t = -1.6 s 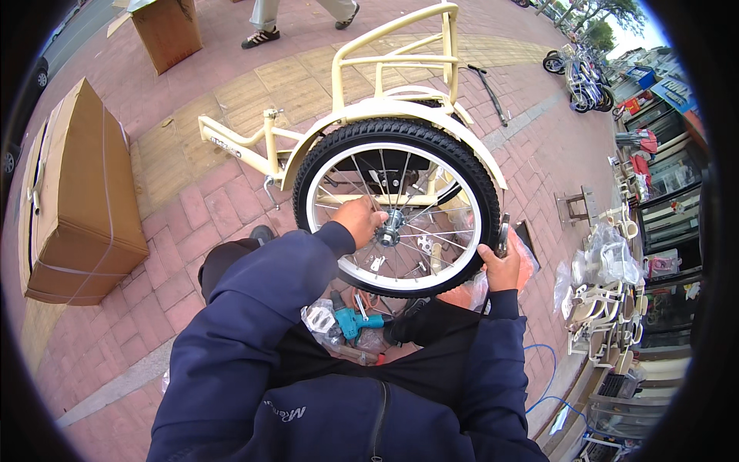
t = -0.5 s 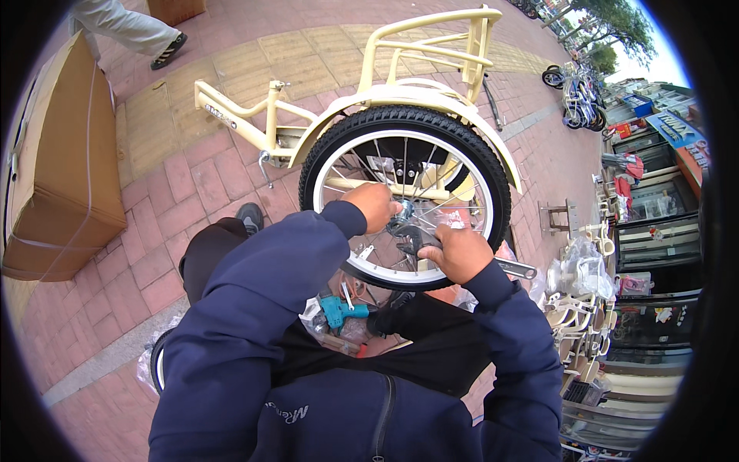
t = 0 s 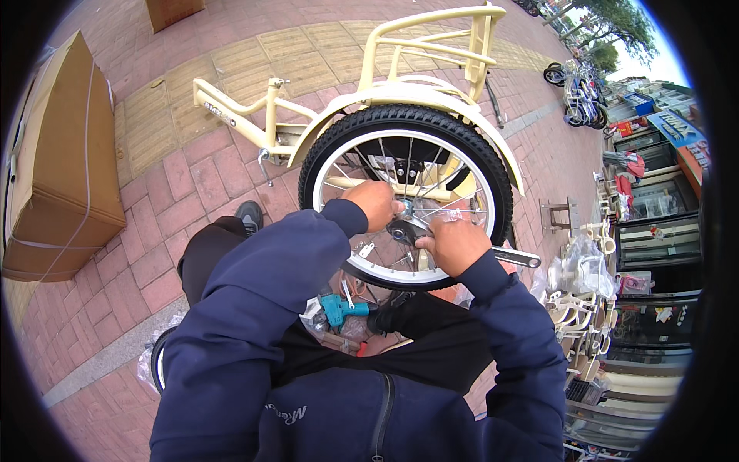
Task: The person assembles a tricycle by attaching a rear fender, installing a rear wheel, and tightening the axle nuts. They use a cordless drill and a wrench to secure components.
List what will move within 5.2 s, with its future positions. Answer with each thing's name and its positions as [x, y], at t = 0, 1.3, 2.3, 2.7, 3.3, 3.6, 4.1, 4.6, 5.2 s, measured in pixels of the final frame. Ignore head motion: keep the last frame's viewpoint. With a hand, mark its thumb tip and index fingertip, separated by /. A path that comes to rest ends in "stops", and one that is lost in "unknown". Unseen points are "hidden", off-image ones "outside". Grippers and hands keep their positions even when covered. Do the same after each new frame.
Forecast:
large adjustable wrench: [425, 237] [409, 231] [437, 220] [438, 207] [423, 228] [425, 226] [420, 229] [394, 229] [435, 197]
spoked tricycle wheel with black tire and white rim: [404, 206] [413, 194] [417, 190] [418, 187] [416, 191] [417, 189] [416, 191] [412, 187] [417, 183]
left hand: [400, 208]/[381, 208] [405, 188]/[387, 192] [404, 185]/[389, 187] [408, 186]/[394, 191] [411, 181]/[396, 197] [412, 182]/[397, 195] [409, 181]/[395, 195] [400, 181]/[389, 190] [382, 219]/[372, 201]
right hand: [421, 243]/[439, 238] [404, 234]/[410, 250] [435, 226]/[449, 236] [437, 213]/[458, 214] [419, 231]/[427, 247] [422, 229]/[430, 247] [417, 230]/[420, 250] [394, 227]/[378, 242] [433, 203]/[452, 203]

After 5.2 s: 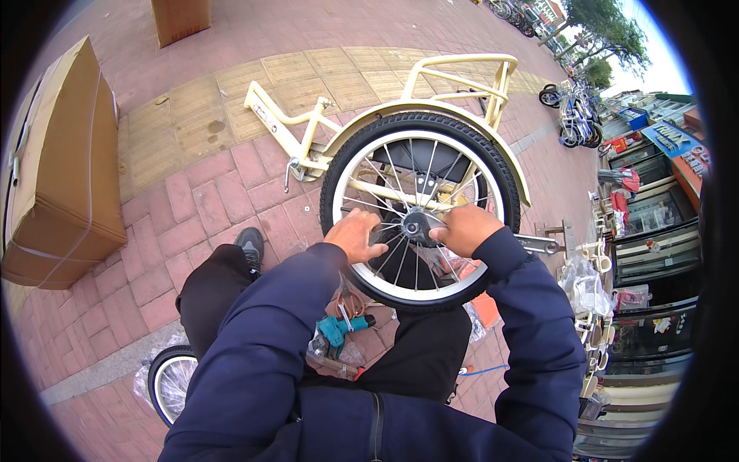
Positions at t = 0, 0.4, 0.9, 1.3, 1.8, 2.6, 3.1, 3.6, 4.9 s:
large adjustable wrench: [436, 228] [435, 224] [425, 244] [398, 264] [439, 223] [401, 253] [439, 240] [434, 247] [434, 243]
left hand: [384, 249]/[374, 230] [372, 244]/[376, 215] [362, 250]/[366, 217] stops
right hand: [434, 234]/[453, 233] [431, 231]/[453, 225] [418, 247]/[429, 262] [404, 255]/[387, 272] [438, 228]/[460, 227] [406, 246]/[384, 260] [434, 241]/[450, 256] [431, 247]/[447, 259] [428, 247]/[444, 261]

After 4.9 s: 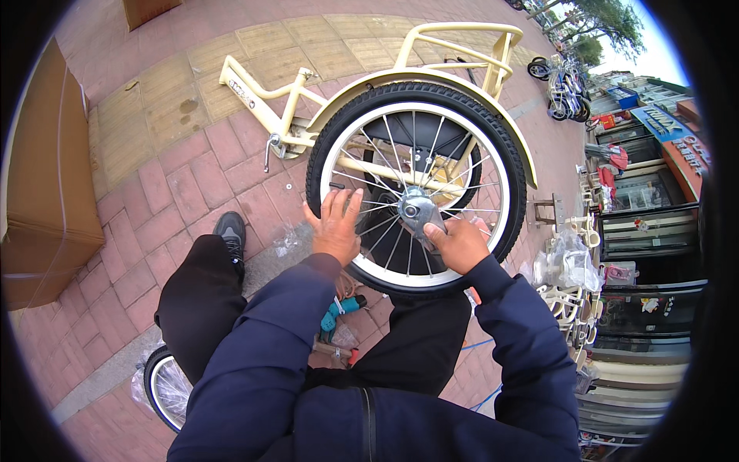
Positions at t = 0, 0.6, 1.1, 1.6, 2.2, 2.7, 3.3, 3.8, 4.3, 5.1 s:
large adjustable wrench: [430, 223] [393, 254] [434, 211] [418, 230] [429, 227] [433, 210] [391, 229] [434, 221] [431, 218] [429, 229]
right hand: [425, 228]/[440, 242] [399, 241]/[383, 264] [430, 215]/[454, 222] [414, 231]/[409, 255] [424, 231]/[435, 249] [432, 214]/[455, 223] [398, 231]/[368, 239] [432, 226]/[447, 239] [432, 223]/[450, 236] [428, 230]/[435, 246]

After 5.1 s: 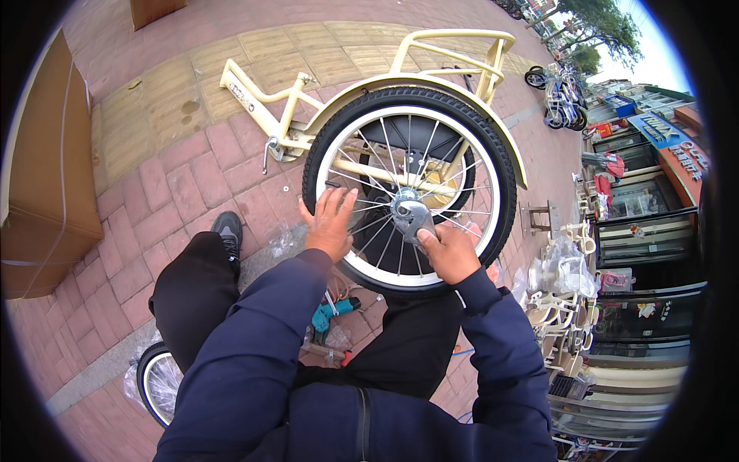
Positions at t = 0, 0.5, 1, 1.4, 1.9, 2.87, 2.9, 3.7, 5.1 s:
large adjustable wrench: [421, 230] [426, 214] [387, 242] [387, 260] [422, 220] [383, 237] [382, 236] [422, 218] [420, 224]
right hand: [421, 231]/[428, 247] [426, 218]/[444, 227] [390, 234]/[371, 249] [394, 253]/[372, 267] [422, 224]/[440, 236] [388, 233]/[366, 246] [387, 231]/[361, 241] [423, 222]/[442, 233] [418, 226]/[431, 241]

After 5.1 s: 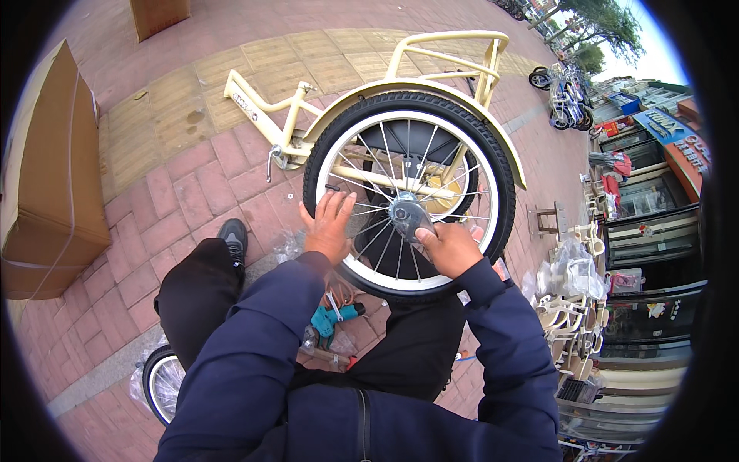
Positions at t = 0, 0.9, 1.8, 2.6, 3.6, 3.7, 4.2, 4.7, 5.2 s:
large adjustable wrench: [420, 229] [399, 250] [425, 239] [422, 218] [384, 241] [385, 247] [389, 239] [399, 245] [417, 253]
left hand: [345, 238]/[354, 195] [343, 241]/[352, 201] [341, 237]/[352, 196] [341, 238]/[352, 198] [339, 234]/[349, 195] [340, 236]/[350, 195] [342, 238]/[349, 195] [339, 237]/[350, 197] [343, 247]/[344, 207]
right hand: [418, 231]/[433, 245] [397, 244]/[386, 265] [423, 239]/[429, 261] [421, 224]/[445, 228] [388, 235]/[369, 248] [387, 242]/[369, 255] [389, 234]/[372, 248] [391, 241]/[389, 259] [404, 260]/[418, 258]

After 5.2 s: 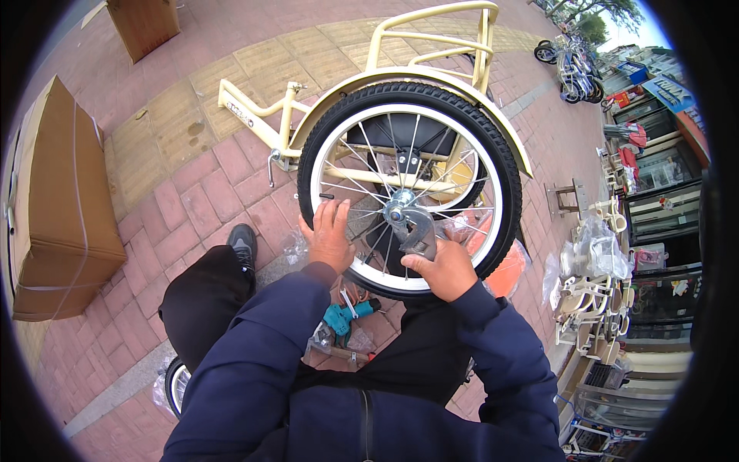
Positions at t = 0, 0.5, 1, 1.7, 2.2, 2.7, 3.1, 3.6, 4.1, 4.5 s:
large adjustable wrench: [421, 246] [540, 225] [520, 141] [520, 152] [441, 256] [388, 259] [384, 253] [401, 250] [434, 250] [535, 137]
spoked tricycle wheel with black tire and white rim: [408, 195] [401, 195] [392, 200] [393, 208] [398, 211] [401, 208] [404, 203] [405, 205] [405, 206] [408, 195]
left hand: [350, 244]/[345, 203] [349, 242]/[336, 206] [374, 280]/[347, 245] [361, 243]/[348, 211] [374, 243]/[357, 233] [367, 249]/[359, 237] [364, 257]/[350, 226] [361, 255]/[351, 222] [369, 261]/[353, 231] [430, 304]/[417, 295]
right hand: [407, 254]/[424, 251] [516, 222]/[519, 220] [500, 150]/[504, 148] [499, 168]/[499, 159] [439, 257]/[433, 259] [383, 258]/[377, 270] [375, 251]/[369, 259] [391, 255]/[396, 257] [417, 259]/[426, 248] [521, 140]/[531, 156]

